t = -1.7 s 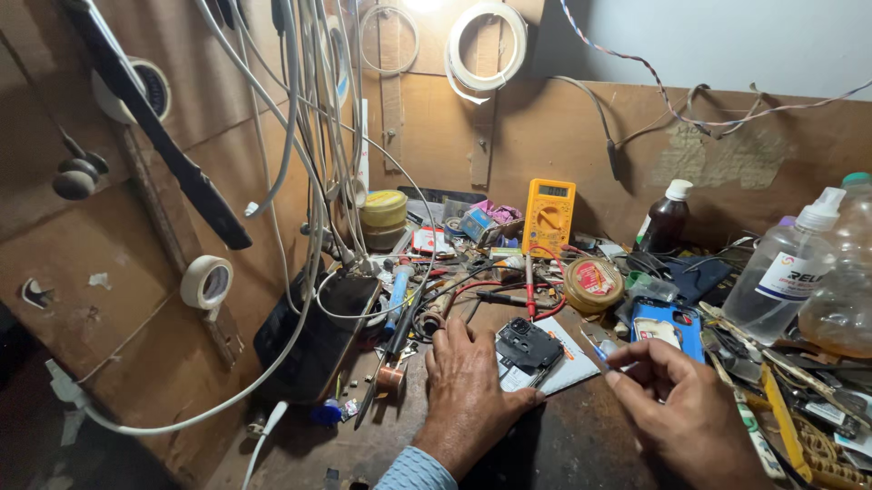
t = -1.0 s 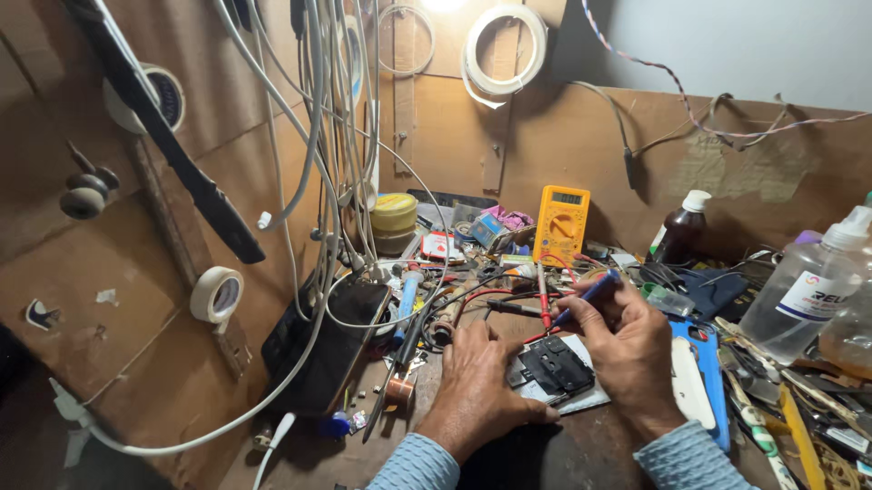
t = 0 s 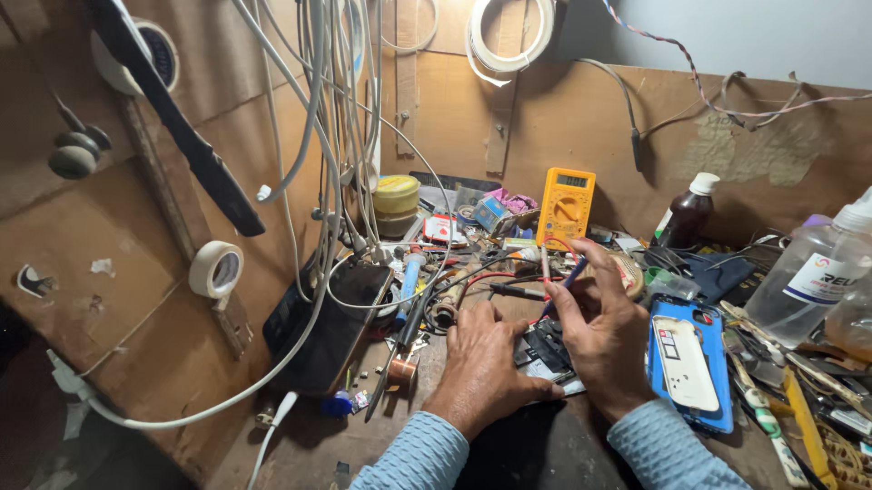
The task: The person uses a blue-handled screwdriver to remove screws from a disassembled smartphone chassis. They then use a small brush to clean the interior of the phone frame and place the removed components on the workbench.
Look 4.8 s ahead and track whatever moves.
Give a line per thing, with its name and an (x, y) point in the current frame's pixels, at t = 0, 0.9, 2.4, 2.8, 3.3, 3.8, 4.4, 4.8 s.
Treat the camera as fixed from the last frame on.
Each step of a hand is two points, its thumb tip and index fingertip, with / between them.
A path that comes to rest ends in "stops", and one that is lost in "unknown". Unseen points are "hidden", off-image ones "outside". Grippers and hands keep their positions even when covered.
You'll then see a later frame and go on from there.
blue-handled screwdriver: (563, 287) (583, 285) (577, 278) (574, 279) stops
right hand: (551, 289)/(575, 241) (568, 287)/(604, 238) (554, 291)/(583, 240) (559, 290)/(583, 237) (550, 296)/(578, 238) (554, 281)/(571, 227) (563, 270)/(577, 234) (568, 266)/(580, 227)

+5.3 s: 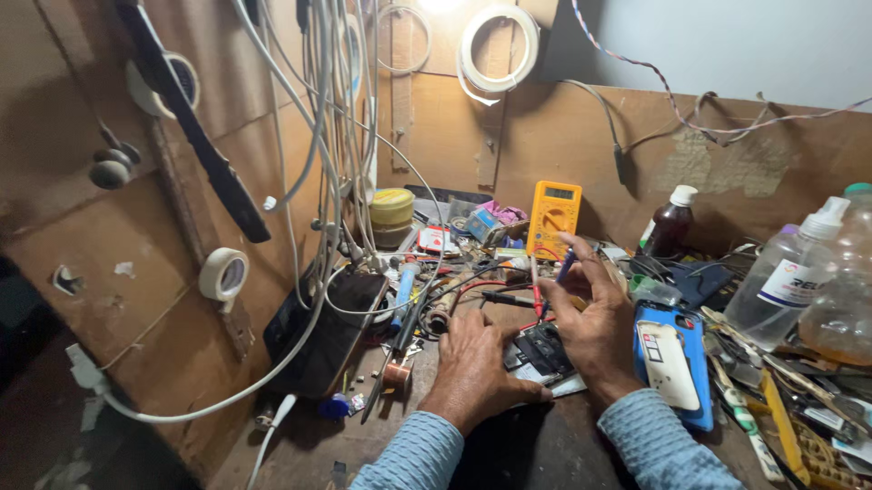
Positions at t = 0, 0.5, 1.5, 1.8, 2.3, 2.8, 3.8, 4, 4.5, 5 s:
blue-handled screwdriver: (559, 280) (561, 279) (598, 333) (586, 333) (593, 325) (605, 321) (601, 320) (599, 326) (598, 326) (589, 319)
right hand: (545, 283)/(565, 237) (555, 281)/(570, 232) (577, 347)/(590, 341) (551, 355)/(580, 336) (566, 343)/(583, 350) (577, 336)/(581, 344) (594, 310)/(614, 289) (596, 320)/(622, 275) (591, 324)/(615, 282) (571, 330)/(588, 275)

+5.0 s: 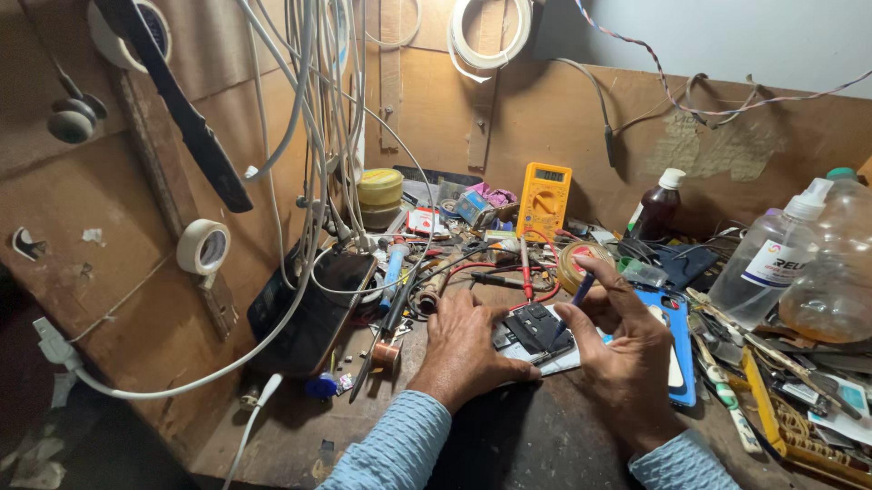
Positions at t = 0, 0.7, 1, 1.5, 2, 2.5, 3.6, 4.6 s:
blue-handled screwdriver: (578, 299) (576, 306) (576, 305) (576, 301) (603, 289) (585, 324) (595, 314) (724, 328)
black motherboard cover plate: (538, 329) (538, 329) (538, 329) (538, 329) (538, 329) (537, 328) (541, 326) (651, 328)
right hand: (559, 311)/(577, 256) (567, 297)/(581, 257) (566, 296)/(580, 255) (577, 299)/(589, 249) (602, 292)/(630, 240) (539, 342)/(578, 338) (561, 325)/(567, 331) (686, 333)/(687, 344)

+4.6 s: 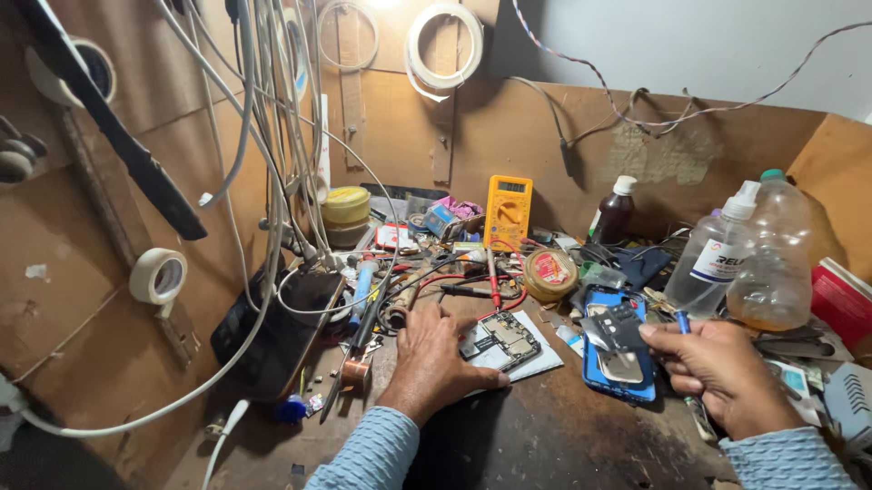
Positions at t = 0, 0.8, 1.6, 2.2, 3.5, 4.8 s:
blue-handled screwdriver: (684, 324) (673, 335) (568, 331) (563, 333) (530, 307) (524, 295)
opened smartphone chassis: (480, 354) (479, 351) (462, 357) (453, 367) (491, 354) (493, 353)
left hand: (504, 387)/(473, 325) (503, 388)/(473, 329) (488, 392)/(431, 315) (476, 350)/(468, 338) (485, 328)/(487, 309) (487, 329)/(486, 311)
right hand: (650, 331)/(651, 341) (635, 342)/(653, 345) (544, 318)/(551, 315) (546, 319)/(548, 312) (507, 310)/(503, 306) (503, 299)/(500, 314)

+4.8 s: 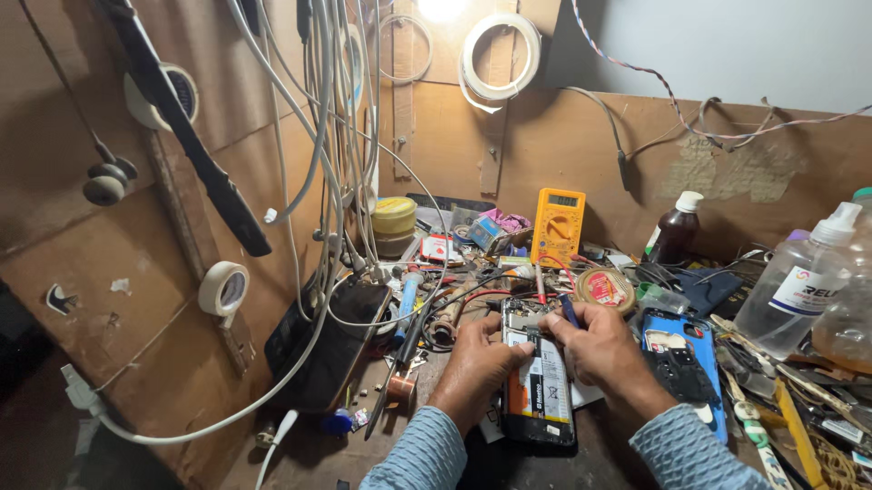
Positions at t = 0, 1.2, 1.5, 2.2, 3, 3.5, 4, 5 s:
blue-handled screwdriver: (571, 313) (682, 367) (685, 355) (674, 373) (782, 390) (784, 404) (785, 418) (785, 418)
opened smartphone chassis: (537, 373) (511, 375) (520, 378) (523, 375) (520, 372) (518, 371) (517, 372) (511, 374)
green and white toothbrush: (752, 425) (752, 425) (752, 425) (752, 425) (752, 425) (752, 425) (727, 429) (787, 388)
left hand: (531, 347)/(530, 328) (507, 336)/(512, 323) (529, 343)/(522, 337) (537, 394)/(513, 358) (548, 397)/(540, 367) (551, 398)/(551, 375) (549, 394)/(558, 366) (553, 411)/(552, 409)
right hand: (549, 316)/(545, 332) (617, 344)/(610, 351) (624, 345)/(622, 324) (614, 352)/(620, 336) (756, 401)/(767, 390) (726, 400)/(754, 407) (704, 414)/(739, 437) (786, 408)/(793, 411)

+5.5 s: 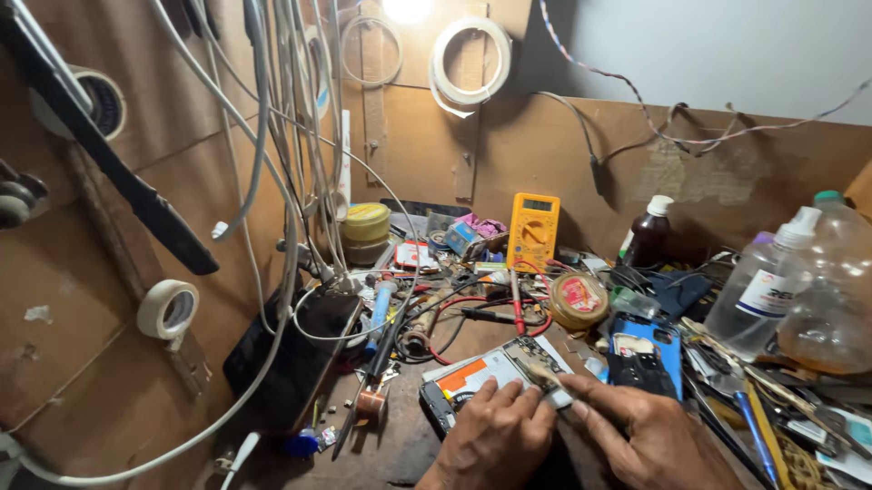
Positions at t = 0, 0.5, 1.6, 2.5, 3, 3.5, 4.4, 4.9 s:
green and white toothbrush: (572, 393) (559, 385) (548, 374) (561, 382) (555, 389) (588, 408) (591, 420) (600, 408)
left hand: (541, 419)/(539, 405) (545, 430)/(537, 412) (540, 426)/(536, 412) (540, 423)/(540, 412) (539, 423)/(539, 408) (539, 422)/(535, 419) stops
right hand: (578, 414)/(564, 375) (570, 416)/(548, 374) (557, 400)/(539, 362) (571, 405)/(549, 368) (568, 407)/(549, 370) (598, 434)/(585, 392) (587, 432)/(583, 394) (597, 427)/(594, 390)

